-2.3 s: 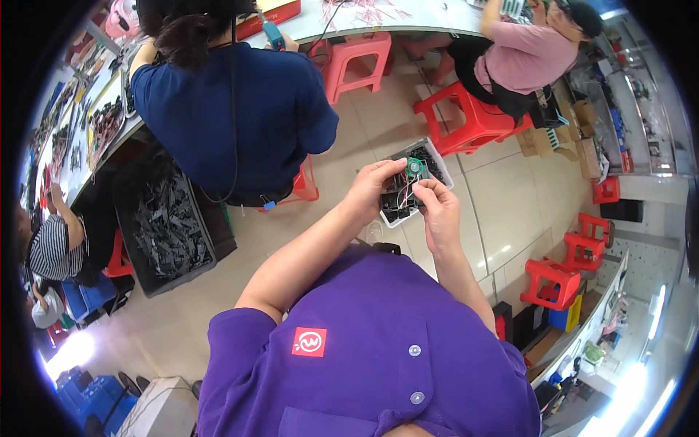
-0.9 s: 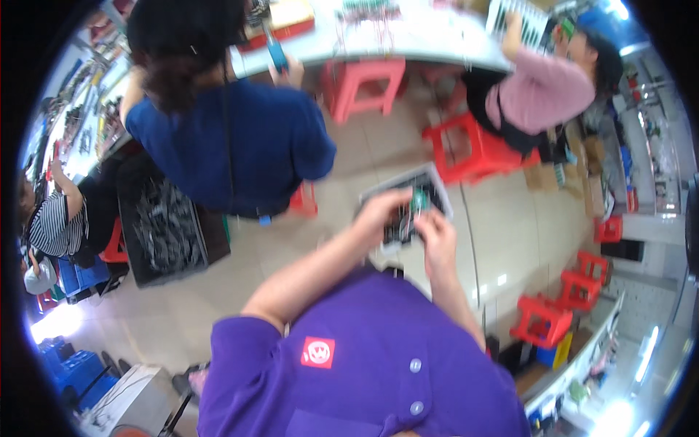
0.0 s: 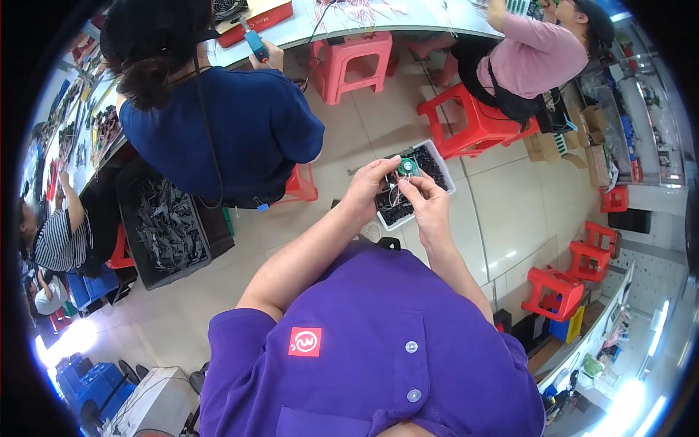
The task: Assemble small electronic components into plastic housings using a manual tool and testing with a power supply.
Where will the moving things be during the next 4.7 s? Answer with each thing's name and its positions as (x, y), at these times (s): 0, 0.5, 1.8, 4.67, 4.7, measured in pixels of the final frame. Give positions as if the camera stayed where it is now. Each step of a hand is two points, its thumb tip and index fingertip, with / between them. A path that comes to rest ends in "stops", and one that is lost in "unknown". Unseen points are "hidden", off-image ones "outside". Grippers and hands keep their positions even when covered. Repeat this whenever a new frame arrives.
black plastic housing with green circuit board and wires: (399, 181) (402, 185) (424, 153) (433, 154) (436, 152)
left hand: (396, 156)/(398, 166) (395, 160)/(399, 169) outside outside outside
right hand: (403, 183)/(400, 183) (406, 186)/(404, 185) (441, 152)/(436, 147) (441, 164)/(441, 155) (441, 164)/(442, 156)

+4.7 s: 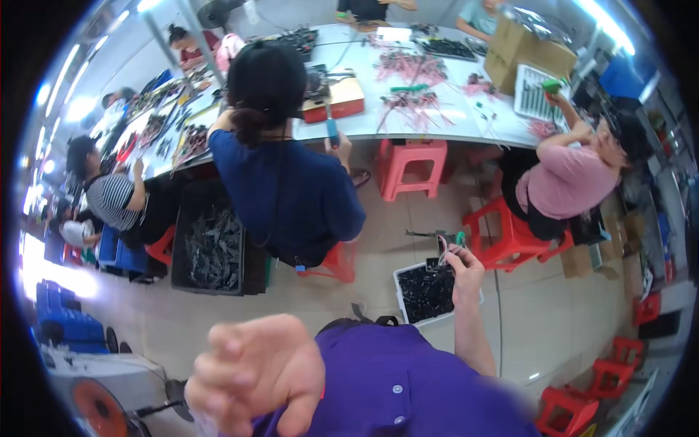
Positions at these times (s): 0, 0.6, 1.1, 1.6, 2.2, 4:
black plastic housing with green circuit board and wires: (446, 246) (445, 236) (465, 175) (482, 99) (410, 33) hidden
left hand: outside/(245, 436) (307, 285)/(287, 282) (233, 247)/(213, 244) (181, 260)/(167, 260) (255, 296)/(247, 313) (367, 336)/(357, 340)
right hand: (448, 257)/(450, 250) (449, 243)/(451, 234) (470, 176)/(471, 169) (488, 95)/(490, 93) (415, 28)/(415, 28) (500, 32)/(493, 30)

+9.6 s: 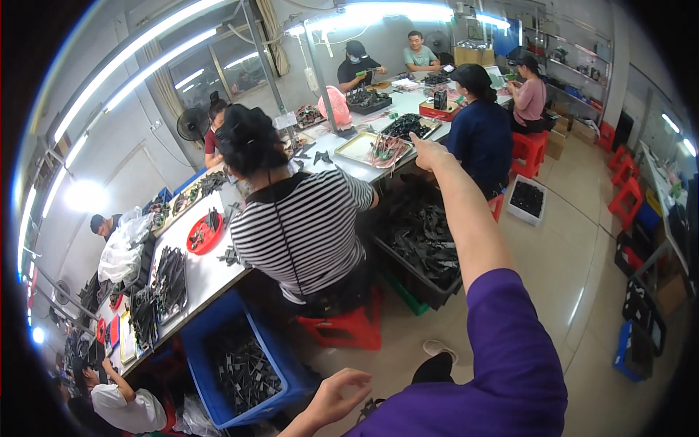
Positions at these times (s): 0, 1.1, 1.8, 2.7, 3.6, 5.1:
left hand: (367, 391)/(367, 379) (525, 172)/(524, 209) (542, 188)/(539, 215) (550, 187)/(552, 208) (548, 173)/(537, 196) (535, 188)/(526, 195)
right hand: (422, 158)/(414, 134) (430, 181)/(423, 183) (426, 172)/(422, 170) (412, 172)/(407, 168) (408, 261)/(397, 279) (430, 249)/(413, 255)

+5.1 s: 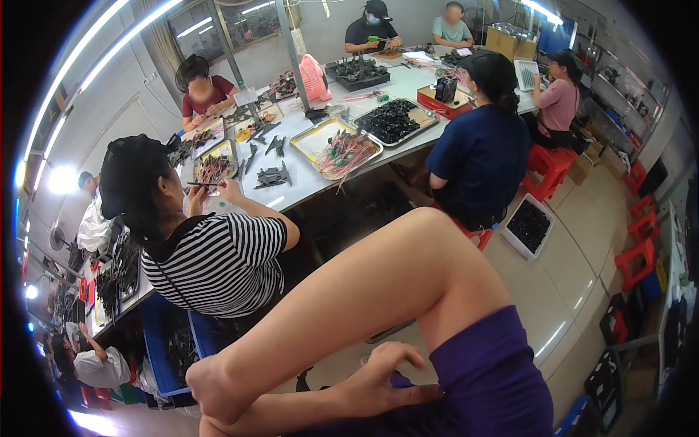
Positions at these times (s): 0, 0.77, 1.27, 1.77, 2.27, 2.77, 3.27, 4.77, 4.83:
left hand: (433, 394)/(428, 378) (448, 409)/(452, 414) (388, 389)/(398, 394) (299, 414)/(296, 409) (303, 425)/(299, 422) (295, 412)/(292, 410) (310, 398)/(304, 398) (300, 429)/(295, 428) (299, 436)/(295, 435)
right hand: (231, 408)/(225, 397) (278, 341)/(269, 341) (288, 338)/(282, 330) (407, 378)/(406, 375) (393, 369)/(393, 372) (372, 116)/(381, 95) (390, 337)/(391, 335) (399, 332)/(400, 328) (381, 333)/(382, 330)

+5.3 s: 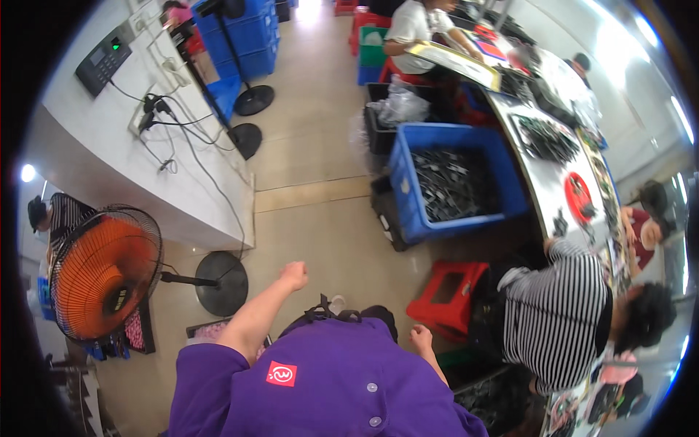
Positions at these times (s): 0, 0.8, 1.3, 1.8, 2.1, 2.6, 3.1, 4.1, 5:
left hand: (302, 277)/(302, 272) (290, 160)/(290, 158) (384, 191)/(384, 189) (332, 173)/(333, 173) (293, 143)/(294, 144) (269, 106)/(268, 109) (269, 63)/(268, 65) (297, 9)/(296, 11) outside
right hand: (413, 331)/(414, 327) (399, 206)/(403, 202) (378, 380)/(382, 380) (365, 294)/(371, 292) (375, 181)/(378, 179) (355, 57)/(357, 58) (345, 24)/(344, 23) outside outside

